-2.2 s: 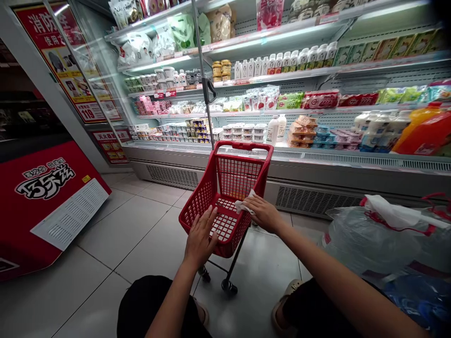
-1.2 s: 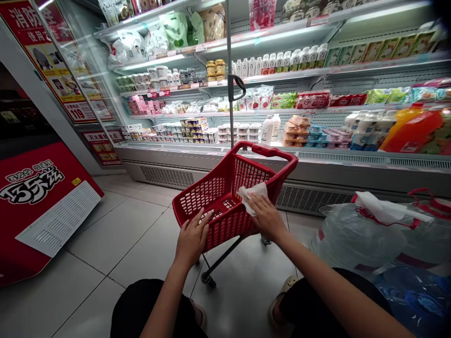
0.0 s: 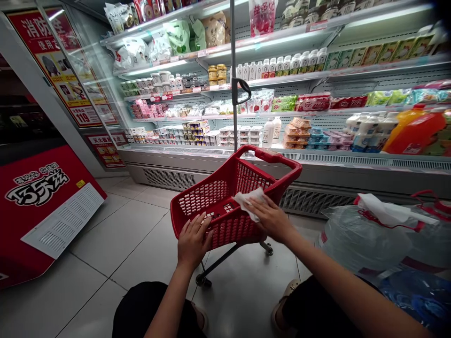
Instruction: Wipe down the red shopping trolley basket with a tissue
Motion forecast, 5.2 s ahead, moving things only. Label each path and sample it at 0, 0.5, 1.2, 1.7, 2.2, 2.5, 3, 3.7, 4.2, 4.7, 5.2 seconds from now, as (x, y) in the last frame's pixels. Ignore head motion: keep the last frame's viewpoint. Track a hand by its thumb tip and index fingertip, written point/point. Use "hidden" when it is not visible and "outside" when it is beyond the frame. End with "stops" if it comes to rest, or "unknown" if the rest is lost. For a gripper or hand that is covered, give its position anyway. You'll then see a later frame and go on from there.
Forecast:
red shopping trolley: (230, 206) (230, 205) (231, 204) (232, 204) (233, 200) (231, 204) (229, 199) (235, 202) (239, 199) (241, 197) (240, 195)
white tissue: (249, 201) (262, 191) (279, 179) (279, 177) (237, 211) (269, 185) (243, 202) (258, 195) (254, 223) (267, 224) (269, 231)
left hand: (211, 231)/(212, 217) (215, 230)/(216, 217) (216, 234)/(219, 217) (219, 237)/(223, 218) (224, 238)/(228, 217) (222, 239)/(228, 217) (226, 236)/(224, 214) (228, 247)/(226, 215) (241, 241)/(241, 214) (234, 231)/(236, 209) (254, 240)/(255, 214)
right hand: (253, 218)/(242, 203) (258, 207)/(252, 190) (279, 196)/(272, 179) (280, 192)/(272, 179) (239, 233)/(229, 215) (272, 204)/(263, 189) (245, 221)/(236, 205) (258, 211)/(250, 197) (268, 246)/(251, 229) (270, 248)/(264, 228) (267, 249)/(259, 228)

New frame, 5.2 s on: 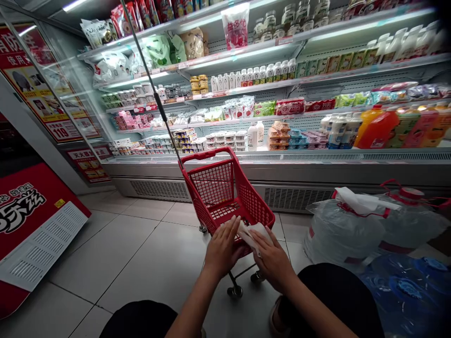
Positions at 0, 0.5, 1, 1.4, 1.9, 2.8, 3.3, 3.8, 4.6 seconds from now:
red shopping trolley: (225, 201) (220, 204) (219, 206) (222, 208) (225, 209) (226, 208) (227, 210) (225, 210) (223, 211)
white tissue: (254, 234) (265, 228) (262, 224) (262, 215) (263, 211) (201, 206) (261, 210) (252, 212) (244, 218)
left hand: (241, 244)/(239, 218) (243, 238)/(239, 210) (239, 235)/(237, 210) (231, 228)/(227, 206) (216, 224)/(218, 207) (206, 220)/(210, 196) (212, 225)/(219, 208) (213, 223)/(217, 207) (205, 222)/(205, 209)
right hand: (253, 252)/(244, 232) (264, 250)/(262, 228) (263, 246)/(259, 226) (255, 233)/(253, 213) (260, 227)/(257, 209) (209, 229)/(199, 213) (255, 222)/(251, 204) (258, 223)/(251, 207) (247, 231)/(240, 213)

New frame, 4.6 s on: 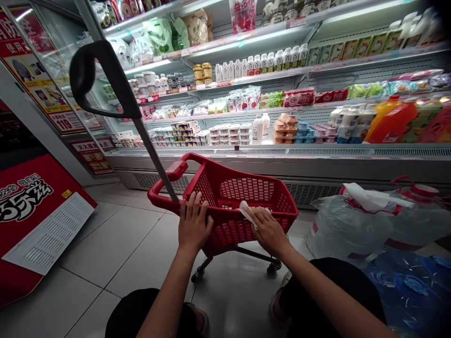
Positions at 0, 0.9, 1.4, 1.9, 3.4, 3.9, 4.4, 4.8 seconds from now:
red shopping trolley: (227, 205) (225, 200) (228, 207) (234, 201) (225, 204) (224, 203) (223, 205) (221, 212)
white tissue: (249, 212) (268, 221) (271, 233) (239, 242) (246, 210) (237, 228) (234, 221) (252, 203)
left hand: (209, 215)/(209, 202) (233, 215)/(229, 200) (227, 222)/(219, 205) (223, 216)/(223, 204) (233, 243)/(227, 220) (216, 238)/(216, 217) (220, 235)/(213, 220) (213, 247)/(212, 226)
right hand: (252, 225)/(245, 207) (270, 236)/(267, 216) (284, 251)/(270, 234) (250, 271)/(231, 244) (258, 219)/(243, 207) (250, 236)/(230, 226) (241, 236)/(228, 219) (262, 213)/(247, 200)

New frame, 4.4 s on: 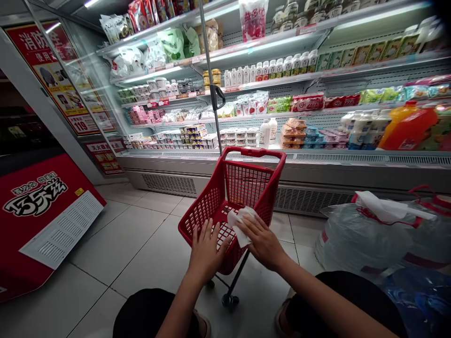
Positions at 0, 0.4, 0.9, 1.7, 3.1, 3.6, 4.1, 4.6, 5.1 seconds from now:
white tissue: (241, 224) (260, 208) (263, 208) (280, 186) (282, 183) (275, 193) (268, 200) (278, 189) (259, 200)
left hand: (227, 239)/(219, 223) (220, 250)/(219, 229) (227, 244)/(235, 226) (225, 240)/(228, 227) (232, 237)/(237, 225) (232, 236)/(236, 226) (234, 236)/(238, 222) (228, 237)/(236, 218) (230, 236)/(241, 219)
right hand: (248, 241)/(235, 222) (270, 218)/(255, 204) (273, 221)/(259, 206) (288, 198)/(277, 183) (284, 200)/(279, 183) (285, 204)/(274, 192) (269, 216)/(262, 203) (285, 202)/(277, 187) (266, 215)/(258, 200)

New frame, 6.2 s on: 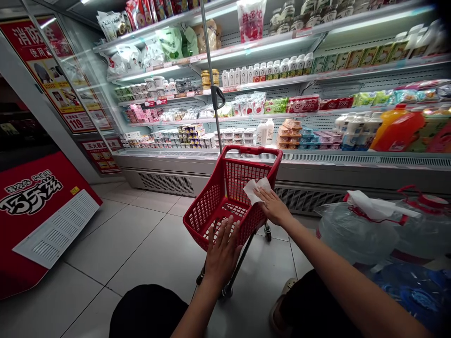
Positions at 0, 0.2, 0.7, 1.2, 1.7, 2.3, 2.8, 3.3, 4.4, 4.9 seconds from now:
red shopping trolley: (230, 201) (230, 201) (229, 196) (231, 191) (234, 191) (235, 193) (231, 195) (222, 196) (218, 208) (217, 208)
white tissue: (256, 190) (247, 201) (246, 209) (245, 216) (256, 215) (255, 221) (278, 203) (282, 212) (267, 206) (281, 203)
left hand: (238, 244)/(240, 224) (249, 241)/(246, 218) (220, 229)/(222, 206) (234, 228)/(237, 204) (241, 229)/(242, 203) (243, 232)/(247, 203) (257, 233)/(263, 205) (233, 218)/(238, 198) (243, 228)/(244, 203) (240, 228)/(245, 204)
right hand: (259, 201)/(252, 189) (251, 216)/(245, 202) (254, 220)/(245, 207) (242, 238)/(234, 219) (258, 230)/(254, 213) (260, 236)/(252, 219) (278, 214)/(274, 203) (280, 225)/(280, 209) (262, 219)/(263, 201) (283, 215)/(279, 205)

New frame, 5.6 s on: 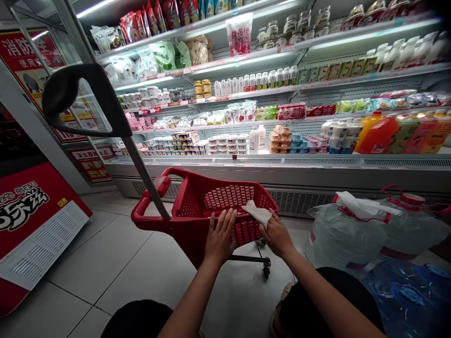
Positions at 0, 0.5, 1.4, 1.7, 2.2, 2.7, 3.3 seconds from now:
white tissue: (257, 213) (243, 215) (248, 214) (272, 207) (251, 212) (265, 219) (264, 248)
left hand: (234, 236)/(237, 213) (237, 235)/(237, 213) (236, 236)/(238, 212) (237, 236)/(238, 212) (235, 236)/(237, 212) (231, 232)/(231, 210) (249, 241)/(237, 216)
right hand: (261, 224)/(255, 212) (240, 228)/(236, 213) (249, 228)/(244, 212) (272, 216)/(268, 211) (255, 221)/(248, 209) (266, 231)/(262, 215) (273, 263)/(259, 245)

